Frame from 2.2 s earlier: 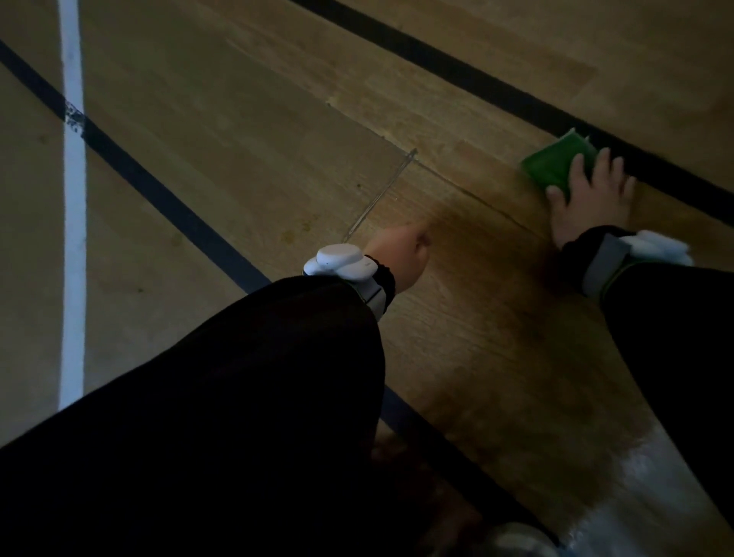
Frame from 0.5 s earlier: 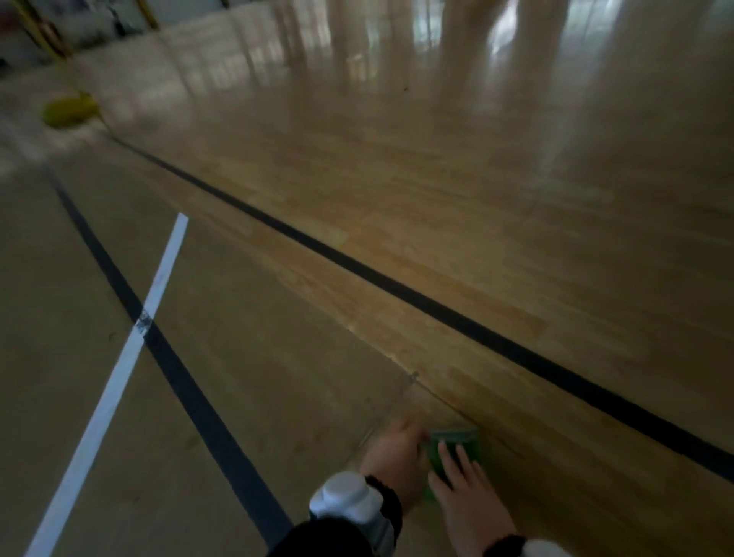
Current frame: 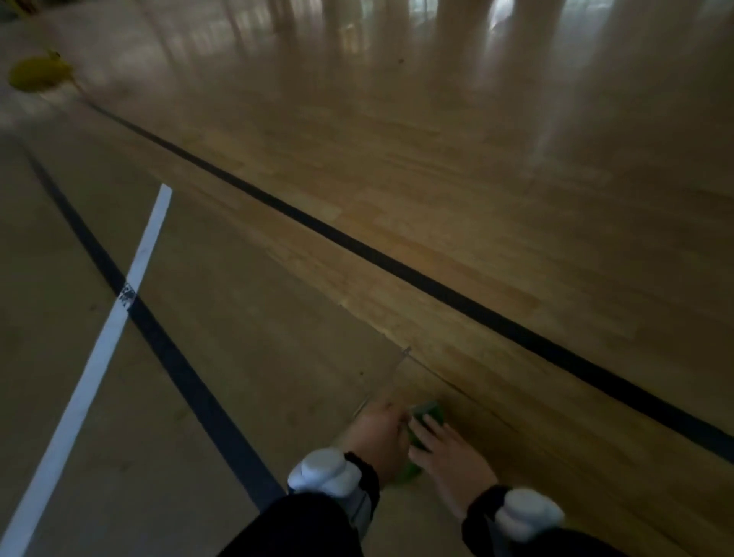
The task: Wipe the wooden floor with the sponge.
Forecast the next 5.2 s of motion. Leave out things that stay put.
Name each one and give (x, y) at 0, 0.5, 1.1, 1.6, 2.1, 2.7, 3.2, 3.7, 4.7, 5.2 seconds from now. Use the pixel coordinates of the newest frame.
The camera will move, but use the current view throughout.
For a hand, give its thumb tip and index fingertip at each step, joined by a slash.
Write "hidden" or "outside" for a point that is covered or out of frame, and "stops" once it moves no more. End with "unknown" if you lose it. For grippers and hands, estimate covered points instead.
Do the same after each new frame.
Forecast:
green sponge: (420, 434) (415, 397) (410, 401) (412, 433) (414, 468) (477, 419) (440, 437) (411, 442) (358, 379) (320, 403)
left hand: (407, 420)/(411, 413) (386, 414)/(388, 402) (395, 422)/(396, 413) (376, 443)/(383, 432) (379, 446)/(384, 436) (378, 444)/(381, 435) (388, 441)/(392, 431) (385, 442)/(386, 437) (324, 414)/(331, 395) (287, 428)/(301, 396)
right hand: outside/(417, 551) (421, 407)/(402, 387) (404, 423)/(407, 415) unknown

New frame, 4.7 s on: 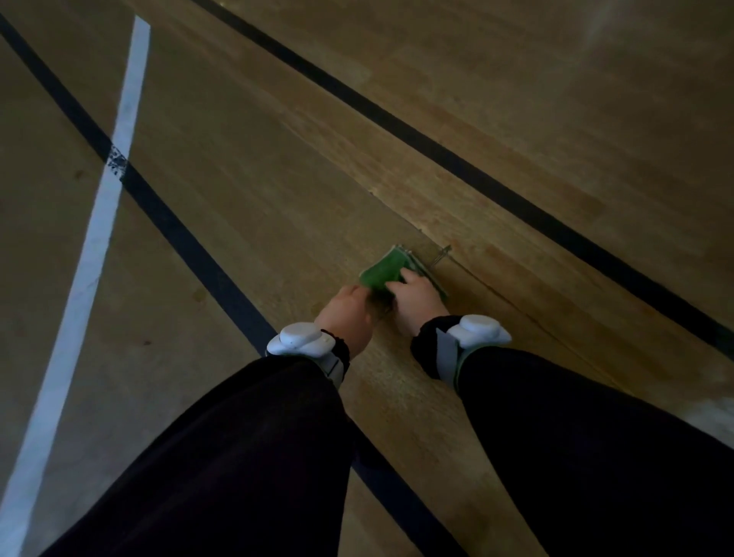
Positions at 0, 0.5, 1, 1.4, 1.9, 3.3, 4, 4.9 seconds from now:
green sponge: (397, 276) (356, 297) (524, 229) (483, 240) (385, 297) (436, 308) (438, 306) (426, 301)
left hand: (363, 307)/(368, 289) (322, 318)/(335, 288) (331, 308)/(341, 289) (350, 306)/(362, 290) (370, 306)/(378, 294) (392, 321)/(401, 307) (421, 317)/(417, 315) (415, 317)/(415, 300)
right hand: (398, 298)/(393, 283) (341, 307)/(343, 282) (536, 254)/(520, 228) (494, 266)/(475, 240) (372, 330)/(375, 295) (438, 335)/(420, 308) (433, 316)/(462, 344) (441, 309)/(440, 304)

